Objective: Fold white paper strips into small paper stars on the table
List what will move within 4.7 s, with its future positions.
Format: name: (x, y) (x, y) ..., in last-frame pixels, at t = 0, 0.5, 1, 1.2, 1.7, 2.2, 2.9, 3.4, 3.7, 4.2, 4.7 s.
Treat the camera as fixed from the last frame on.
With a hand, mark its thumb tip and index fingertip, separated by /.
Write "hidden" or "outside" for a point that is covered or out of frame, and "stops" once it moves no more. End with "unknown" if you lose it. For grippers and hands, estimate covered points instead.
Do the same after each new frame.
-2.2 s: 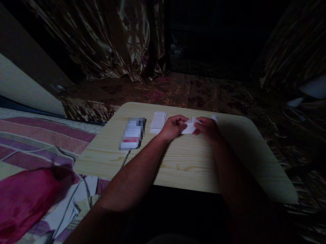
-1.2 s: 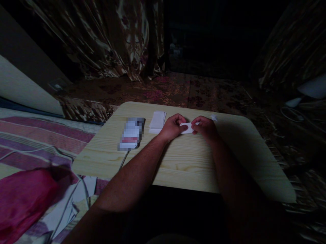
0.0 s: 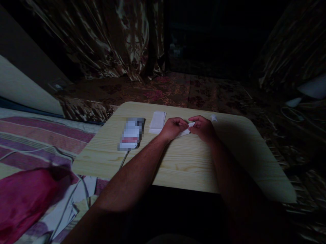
folded white paper: (187, 129) (187, 129) (188, 130) (188, 130) (187, 132) (187, 133) (187, 134) (187, 135) (187, 135) (190, 127) (189, 123)
right hand: (190, 129)/(189, 121) (191, 124)/(193, 126) (192, 124)/(192, 125) (191, 124)/(192, 126) (191, 124)/(192, 127) (191, 124)/(191, 127) (192, 125)/(192, 129) (192, 125)/(193, 126) (192, 125)/(193, 127) (197, 119)/(198, 119) (195, 121)/(195, 123)

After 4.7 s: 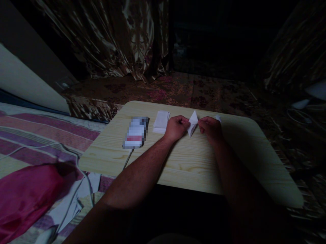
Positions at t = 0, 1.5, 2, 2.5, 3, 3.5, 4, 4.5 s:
right hand: (199, 121)/(199, 123) (197, 126)/(197, 125) (197, 125)/(197, 125) (196, 125)/(197, 127) (195, 126)/(196, 127) (195, 126)/(197, 129) (194, 126)/(196, 128) (193, 126)/(194, 127)

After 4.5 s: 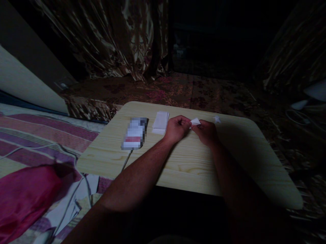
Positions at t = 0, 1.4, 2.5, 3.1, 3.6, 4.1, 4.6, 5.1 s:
folded white paper: (195, 122) (191, 122) (192, 121) hidden hidden (192, 123) (190, 127) (189, 128)
right hand: (193, 126)/(193, 128) (194, 124)/(198, 120) (194, 124)/(192, 124) (194, 126)/(192, 125) (194, 125)/(191, 126) (194, 124)/(194, 125) (195, 123)/(195, 124) (193, 124)/(193, 121)

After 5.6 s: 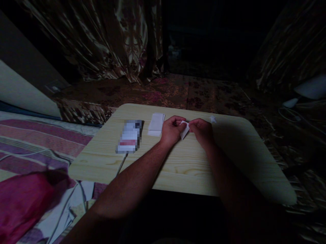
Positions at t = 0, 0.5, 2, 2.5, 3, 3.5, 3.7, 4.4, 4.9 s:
left hand: (187, 124)/(185, 121) (188, 124)/(186, 121) (186, 123)/(185, 124) (187, 123)/(184, 127) (188, 125)/(183, 130) (187, 126)/(184, 129) (188, 125)/(184, 129) (187, 124)/(184, 127) (191, 127)/(187, 130)

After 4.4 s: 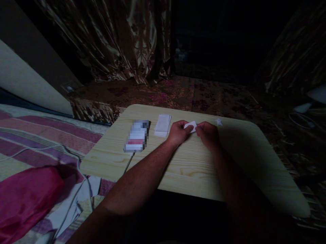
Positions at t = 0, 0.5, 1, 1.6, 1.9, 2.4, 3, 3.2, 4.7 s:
folded white paper: (191, 127) (193, 130) (194, 131) (194, 132) (193, 132) (194, 131) (194, 134) (194, 134) (195, 130)
left hand: (193, 126)/(190, 129) (197, 130)/(193, 132) stops

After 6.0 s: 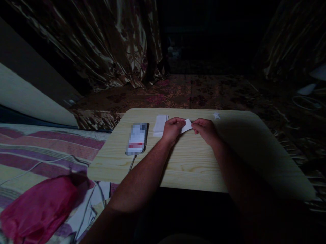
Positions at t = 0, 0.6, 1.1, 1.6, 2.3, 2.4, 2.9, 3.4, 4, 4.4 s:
left hand: (186, 123)/(185, 121) (187, 125)/(188, 120) (184, 125)/(180, 115) (189, 128)/(187, 120) (186, 125)/(187, 121) (186, 125)/(187, 122) (187, 125)/(187, 122) (188, 124)/(188, 122) (188, 124)/(188, 123) (189, 125)/(188, 126)
right hand: (192, 125)/(193, 127) (192, 124)/(192, 126) (186, 130)/(189, 120) (196, 119)/(196, 121) (193, 120)/(194, 121) (193, 121)/(194, 121) (194, 121)/(195, 121) (194, 123)/(195, 121) (191, 125)/(192, 122) (192, 123)/(192, 123)

